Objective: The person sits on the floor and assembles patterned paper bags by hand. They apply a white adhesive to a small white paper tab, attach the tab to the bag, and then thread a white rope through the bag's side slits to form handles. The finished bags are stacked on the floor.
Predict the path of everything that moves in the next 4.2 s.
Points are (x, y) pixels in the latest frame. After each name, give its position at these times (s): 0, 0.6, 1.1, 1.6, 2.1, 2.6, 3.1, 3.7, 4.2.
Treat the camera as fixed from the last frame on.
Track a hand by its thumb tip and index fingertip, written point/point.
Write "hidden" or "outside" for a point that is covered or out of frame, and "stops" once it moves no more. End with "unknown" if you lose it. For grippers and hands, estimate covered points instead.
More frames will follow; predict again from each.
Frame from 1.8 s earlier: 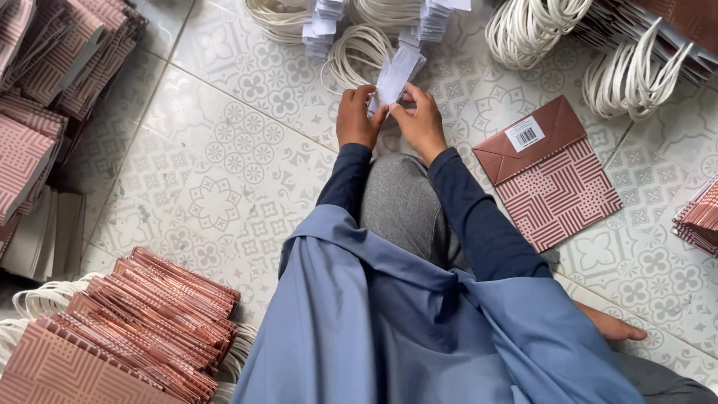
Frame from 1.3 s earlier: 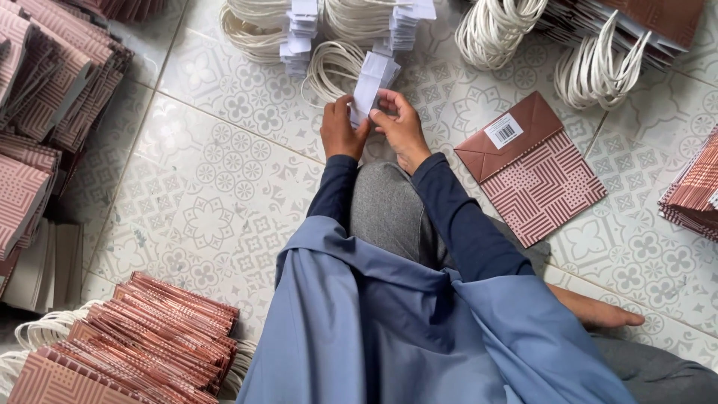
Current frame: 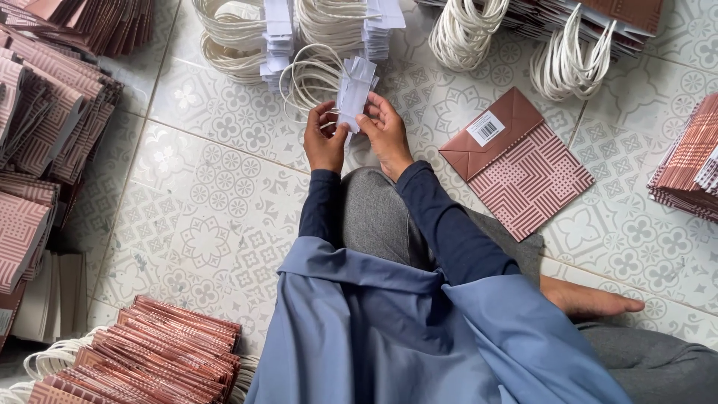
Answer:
white rope handle with paper tab: (331, 90) (474, 144) (633, 238) (668, 252) stops
white rope handle with paper tab: (334, 82) (469, 135) (631, 220) (673, 232) stops
thin wooden glue stick: hidden hidden hidden outside outside outside (715, 277) (687, 292) (689, 272)
left hand: (346, 124)/(332, 102) (417, 137)/(428, 138) (593, 208)/(597, 204) (604, 241)/(648, 213) (607, 266)/(660, 240) (634, 273)/(665, 236) (642, 268)/(670, 234) stops
right hand: (358, 115)/(368, 92) (499, 164)/(507, 154) (698, 283)/outside outside outside outside outside (696, 294)/(691, 290) (690, 289)/(685, 281)

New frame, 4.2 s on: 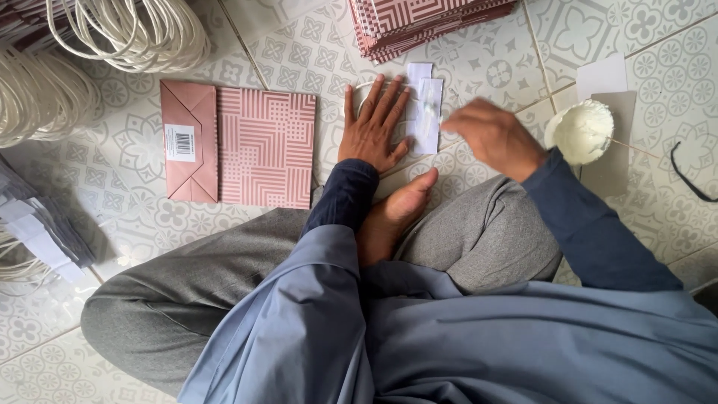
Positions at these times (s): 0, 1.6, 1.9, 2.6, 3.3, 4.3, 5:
white rope handle with paper tab: (402, 90) (396, 102) stops
thin wooden glue stick: (442, 117) (628, 142) (610, 146) (493, 102) (434, 126) (442, 102) (647, 152)
left hand: (411, 140)/(408, 87) (441, 126)/(450, 85) (431, 133)/(427, 95) (403, 131)/(404, 86) (400, 130)/(401, 82) (400, 129)/(402, 82) (395, 134)/(401, 87)
right hand: (454, 132)/(445, 129) (640, 154)/(645, 145) (620, 152)/(623, 144) (530, 89)/(525, 85) (444, 115)/(439, 111) (450, 93)/(446, 89) (666, 165)/(670, 154)

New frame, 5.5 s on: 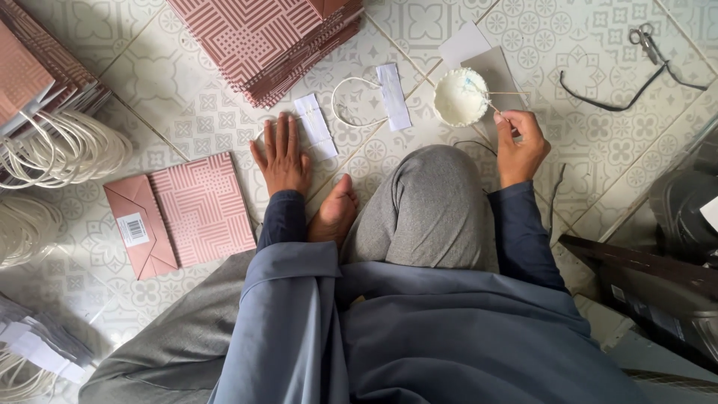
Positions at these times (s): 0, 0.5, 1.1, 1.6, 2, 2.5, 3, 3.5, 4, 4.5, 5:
pink and copper patterned paper bag: (179, 215) (179, 215) (179, 215) (179, 215) (173, 211) (165, 207) (176, 200) (178, 199) stops
white rope handle with paper tab: (297, 131) (299, 141) (263, 192) (262, 160) (269, 204) (248, 180) (254, 190) (254, 190) (255, 189) stops
left hand: (304, 157)/(291, 119) (312, 158)/(290, 123) (298, 222)/(247, 179) (260, 208)/(199, 187) (220, 216)/(186, 192) (209, 210)/(182, 187) (229, 205)/(206, 183) (232, 203)/(212, 184) (235, 207)/(219, 184) (236, 205)/(227, 184) (233, 188)/(229, 185)
right hand: (497, 114)/(504, 115) (513, 120)/(521, 107) (260, 198)/(263, 194) (265, 153)/(268, 147) (265, 192)/(254, 182) (246, 163)/(239, 161) (248, 168)/(239, 173) (250, 166)/(240, 173) (251, 166)/(242, 173) stops

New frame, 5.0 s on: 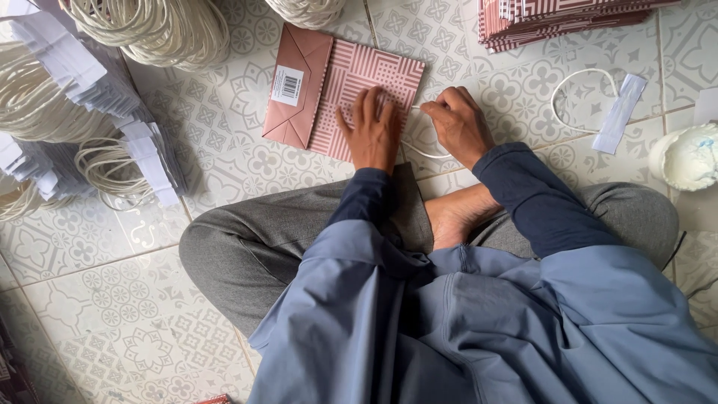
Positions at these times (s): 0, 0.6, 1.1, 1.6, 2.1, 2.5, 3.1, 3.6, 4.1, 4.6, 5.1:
pink and copper patterned paper bag: (343, 95) (339, 98) (331, 96) (374, 95) (394, 89) (392, 88) (392, 81) (389, 80) stops
white rope handle with paper tab: (598, 107) (598, 107) (598, 107) (598, 107) (583, 113) (588, 128) (523, 135) (477, 115) (463, 125) stops
white rope handle with paper tab: (425, 131) (426, 130) (426, 130) (499, 123) (473, 146) (473, 146) (457, 121) (452, 124) (459, 128) (461, 129) (469, 131)
left hand: (396, 115)/(392, 109) (411, 114)/(408, 78) (402, 112)/(393, 78) (349, 153)/(350, 121) (431, 176)/(411, 121) (436, 151)/(419, 108) (429, 137)/(428, 107) (429, 134)/(425, 106) (432, 133)/(428, 107) (431, 135)/(425, 108) (434, 139)/(425, 108)
right hand: (435, 107)/(423, 111) (435, 91)/(422, 77) (402, 64)/(403, 53) (431, 151)/(420, 144) (601, 67)/(598, 95) (596, 88)/(594, 101) (554, 133)/(548, 122) (500, 93)/(493, 92) (487, 102)/(478, 100) (482, 98)/(476, 98) (482, 97)/(475, 99)

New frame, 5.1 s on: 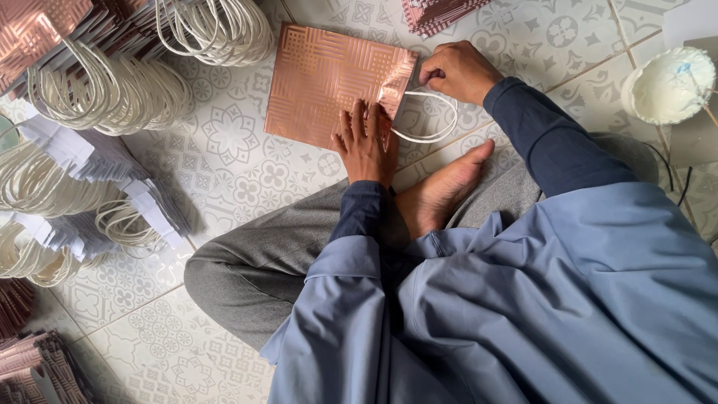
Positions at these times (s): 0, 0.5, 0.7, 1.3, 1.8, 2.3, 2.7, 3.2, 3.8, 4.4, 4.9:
pink and copper patterned paper bag: (339, 91) (343, 91) (340, 90) (340, 90) (340, 90) (340, 90) (340, 90) (332, 93) (345, 95) (229, 1) outside
white rope handle with paper tab: (421, 114) (428, 114) (428, 114) (428, 114) (427, 117) (427, 113) (423, 111) (419, 128) (436, 115) (324, 63) (217, 12)
white rope handle with paper tab: (424, 117) (431, 117) (431, 117) (431, 117) (431, 117) (431, 117) (431, 117) (423, 129) (440, 117) (328, 64) (219, 13)
left hand: (392, 132)/(376, 105) (379, 101)/(376, 70) (404, 68)/(389, 35) (400, 64)/(385, 34) (401, 65)/(386, 33) (402, 65)/(385, 35) (400, 65)/(385, 34) (364, 89)/(344, 64) (380, 136)/(360, 131) (215, 161)/(205, 130) (124, 4)/(146, 8)
right hand: (431, 80)/(424, 83) (434, 80)/(426, 84) (434, 77)/(426, 82) (443, 86)/(438, 79) (449, 98)/(440, 94) (445, 85)/(439, 84) (414, 62)/(398, 42) (394, 70)/(393, 51) (402, 82)/(403, 60) (349, 61)/outside outside

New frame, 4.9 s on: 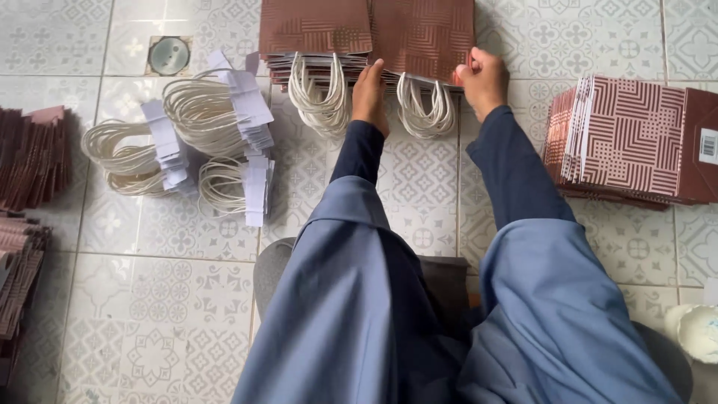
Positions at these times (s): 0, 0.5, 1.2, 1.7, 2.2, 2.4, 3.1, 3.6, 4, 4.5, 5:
pink and copper patterned paper bag: (422, 25) (431, 61) (431, 61) (431, 61) (431, 61) (431, 61) (431, 61) (431, 61) (431, 61) hidden hidden
pink and copper patterned paper bag: (656, 137) (656, 137) (682, 154) (481, 201) (463, 209) stops
pair of white rope handles with paper tabs: (238, 189) (238, 189) (238, 189) (238, 189) (238, 189) (238, 189) (229, 191) (234, 189) (225, 194) (433, 220) (573, 247)
left hand: (381, 61)/(372, 65) (499, 128)/(506, 105) (565, 187)/(563, 171) (447, 255)/(421, 227) (284, 218)/(270, 201) (217, 211)/(190, 207) (200, 203)/(191, 196) (203, 198)/(193, 195) (191, 203)/(180, 201) (388, 217)/(390, 209) (556, 233)/(550, 221)
right hand: (461, 65)/(473, 62) (616, 141)/(638, 121) outside (507, 155)/(504, 134) (386, 185)/(377, 175) (291, 203)/(281, 181) (254, 189)/(251, 168) (258, 187)/(258, 159) (250, 190)/(246, 176) (478, 212)/(481, 190) outside

